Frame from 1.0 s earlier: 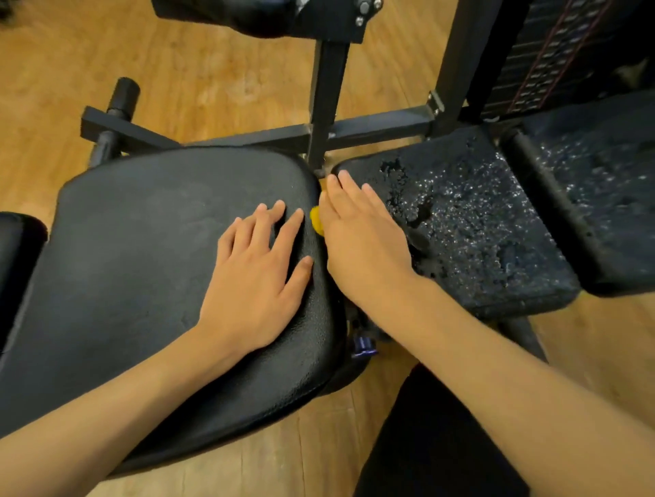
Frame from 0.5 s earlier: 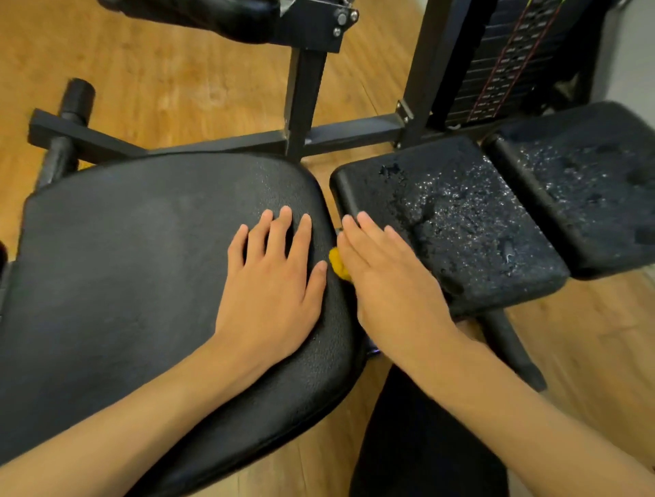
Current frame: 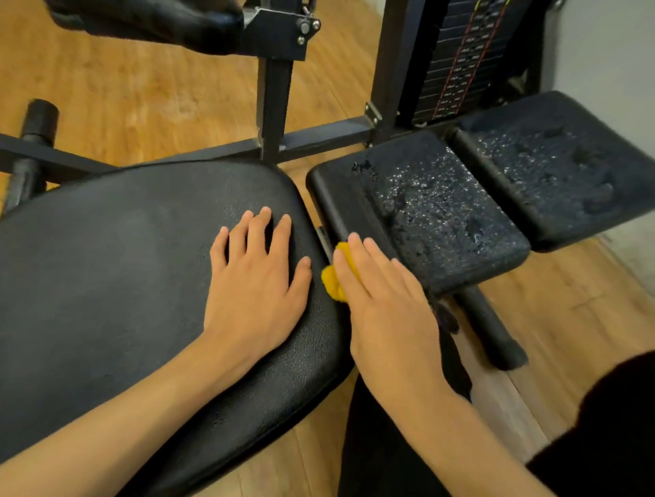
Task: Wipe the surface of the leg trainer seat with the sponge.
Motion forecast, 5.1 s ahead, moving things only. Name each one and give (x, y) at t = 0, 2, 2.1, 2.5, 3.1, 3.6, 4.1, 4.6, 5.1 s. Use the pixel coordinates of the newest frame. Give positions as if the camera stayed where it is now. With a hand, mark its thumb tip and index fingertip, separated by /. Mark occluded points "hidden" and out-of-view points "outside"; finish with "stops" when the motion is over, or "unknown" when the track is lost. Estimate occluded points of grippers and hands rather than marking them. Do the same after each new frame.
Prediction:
yellow sponge cloth: (337, 277) hidden (459, 284) (430, 284) (450, 265) (438, 275) (503, 249) (490, 214) (450, 172)
left hand: (301, 256)/(278, 222) (338, 292)/(358, 254) (338, 292)/(358, 254) (339, 292)/(359, 254) (341, 291)/(359, 253) (342, 293)/(360, 253) (345, 289)/(361, 246) (343, 285)/(353, 238) (342, 278)/(347, 227)

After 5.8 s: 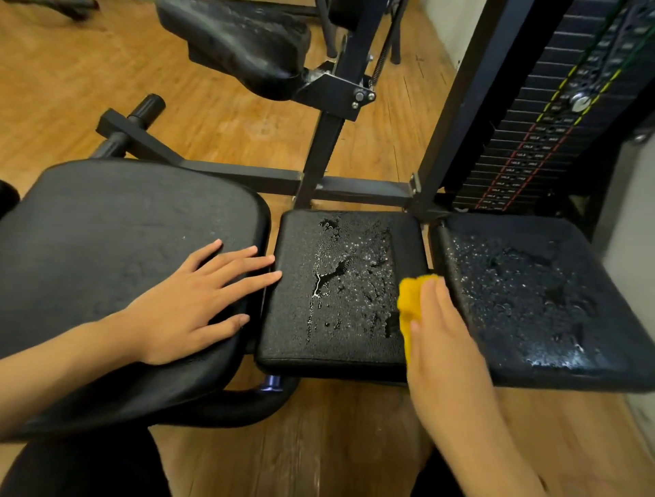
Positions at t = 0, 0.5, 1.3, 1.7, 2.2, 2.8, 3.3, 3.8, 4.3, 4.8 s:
yellow sponge cloth: (411, 301) (405, 254) (408, 307) (319, 206) (380, 212) (359, 213) (386, 324) (368, 235) (360, 229) (346, 328)
left hand: (248, 312)/(277, 269) (249, 311)/(278, 268) (248, 310)/(275, 266) (248, 309)/(278, 265) (250, 308)/(277, 263) (249, 308)/(275, 264) (246, 306)/(272, 261) (245, 307)/(271, 261) (245, 306)/(257, 253) (243, 306)/(248, 243)
right hand: (410, 326)/(431, 265) (406, 271)/(424, 235) (408, 316)/(422, 282) (329, 202)/(336, 208) (382, 214)/(378, 211) (360, 213)/(354, 202) (385, 359)/(382, 307) (374, 238)/(378, 209) (363, 233)/(371, 205) (348, 342)/(355, 295)

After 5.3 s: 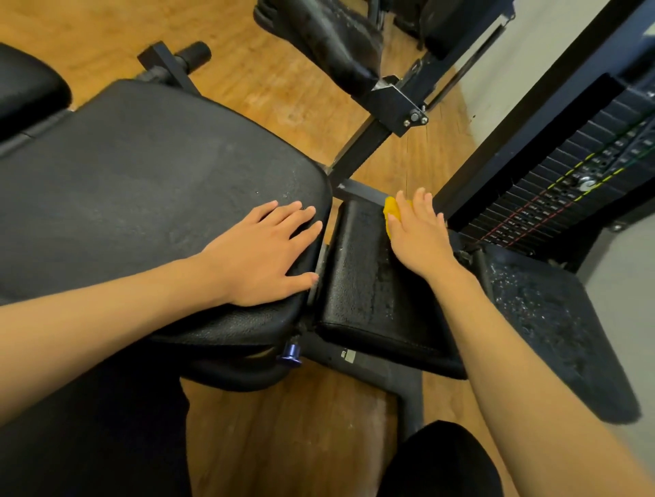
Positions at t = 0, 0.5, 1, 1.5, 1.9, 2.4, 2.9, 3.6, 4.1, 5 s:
yellow sponge cloth: (391, 211) (386, 289) (365, 224) (342, 220) (318, 256) (336, 214) (353, 301) (353, 223) (357, 230) (483, 314)
left hand: (320, 271)/(322, 214) (319, 269)/(320, 214) (321, 269)/(321, 213) (319, 267)/(321, 213) (304, 251)/(313, 213) (303, 253)/(308, 221) (308, 254)/(312, 219) (306, 252)/(310, 219) (307, 255)/(309, 221) (459, 314)/(460, 274)
right hand: (394, 216)/(403, 193) (392, 289)/(394, 255) (370, 231)/(375, 204) (348, 216)/(353, 192) (320, 260)/(332, 218) (340, 199)/(355, 185) (359, 307)/(367, 266) (362, 227)/(368, 202) (357, 232)/(369, 210) (477, 331)/(494, 300)

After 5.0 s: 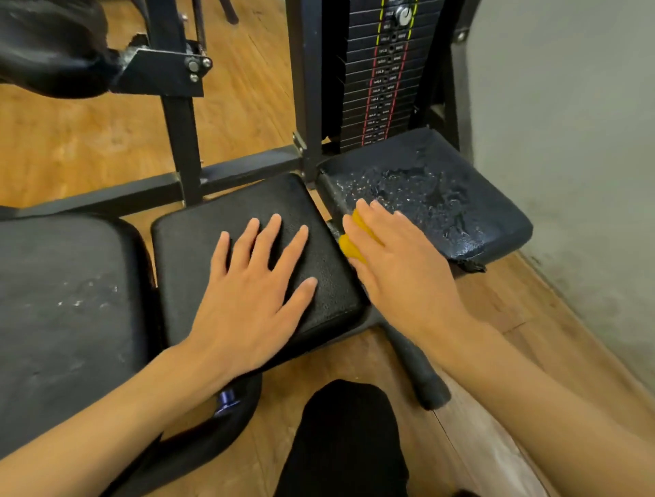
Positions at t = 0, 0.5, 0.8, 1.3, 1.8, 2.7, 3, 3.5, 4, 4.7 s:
yellow sponge cloth: (351, 241) (339, 239) (344, 239) (352, 238) (344, 233) (352, 245) (345, 235) (333, 219) (358, 262) (409, 256)
left hand: (309, 274)/(301, 223) (313, 275)/(298, 230) (313, 275)/(298, 228) (315, 274)/(300, 224) (313, 274)/(301, 223) (312, 272)/(302, 220) (312, 272)/(302, 220) (312, 271)/(300, 219) (312, 273)/(300, 223) (344, 301)/(340, 239)
right hand: (355, 261)/(353, 220) (356, 254)/(340, 203) (321, 222)/(308, 181) (367, 282)/(348, 237) (364, 266)/(339, 218) (378, 285)/(350, 240) (314, 188)/(304, 162) (358, 245)/(326, 208) (387, 283)/(361, 243) (411, 269)/(416, 236)

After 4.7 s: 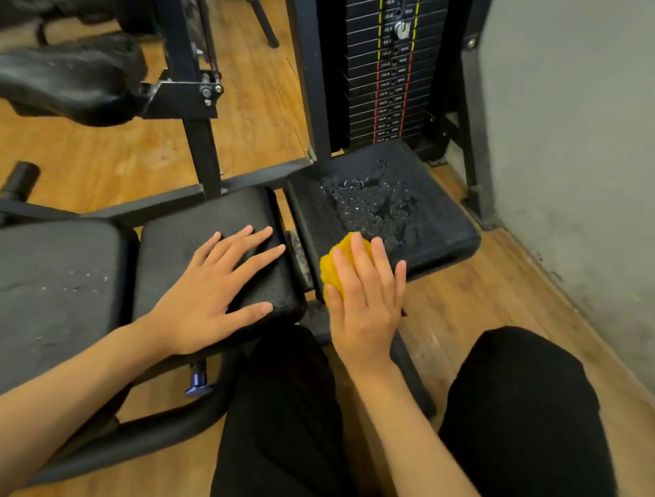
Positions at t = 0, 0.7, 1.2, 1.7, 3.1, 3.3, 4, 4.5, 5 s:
yellow sponge cloth: (339, 261) (485, 229) (436, 252) (383, 276) (441, 197) (389, 140) (372, 145) (335, 154) (274, 186)
left hand: (272, 299)/(282, 243) (276, 296)/(283, 242) (275, 297)/(283, 241) (275, 297)/(283, 241) (299, 259)/(285, 212) stops
right hand: (338, 274)/(348, 243) (479, 240)/(516, 236) unknown

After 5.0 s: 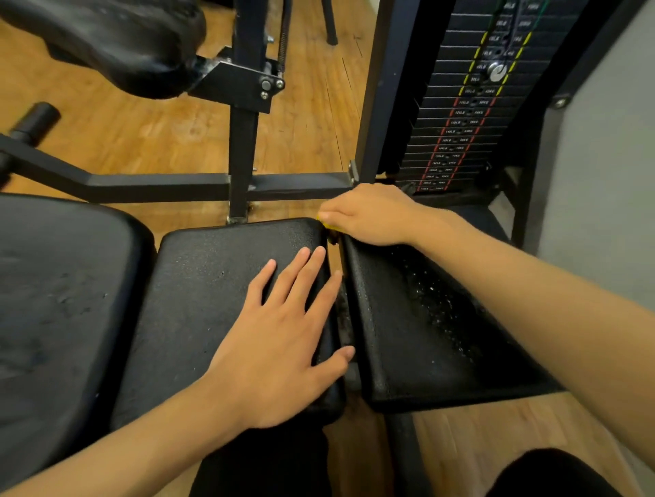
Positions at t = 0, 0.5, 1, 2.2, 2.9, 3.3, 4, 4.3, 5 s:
yellow sponge cloth: (330, 224) (496, 233) (507, 263) (503, 316) (497, 344) (438, 199) (483, 298) (438, 212) (443, 257)
right hand: (318, 211)/(332, 229) (495, 245)/(489, 214) (508, 277)/(499, 237) (515, 331)/(492, 281) (515, 368)/(489, 304) (429, 203)/(444, 162) (492, 306)/(477, 250) (439, 198)/(438, 189) (446, 251)/(448, 215)

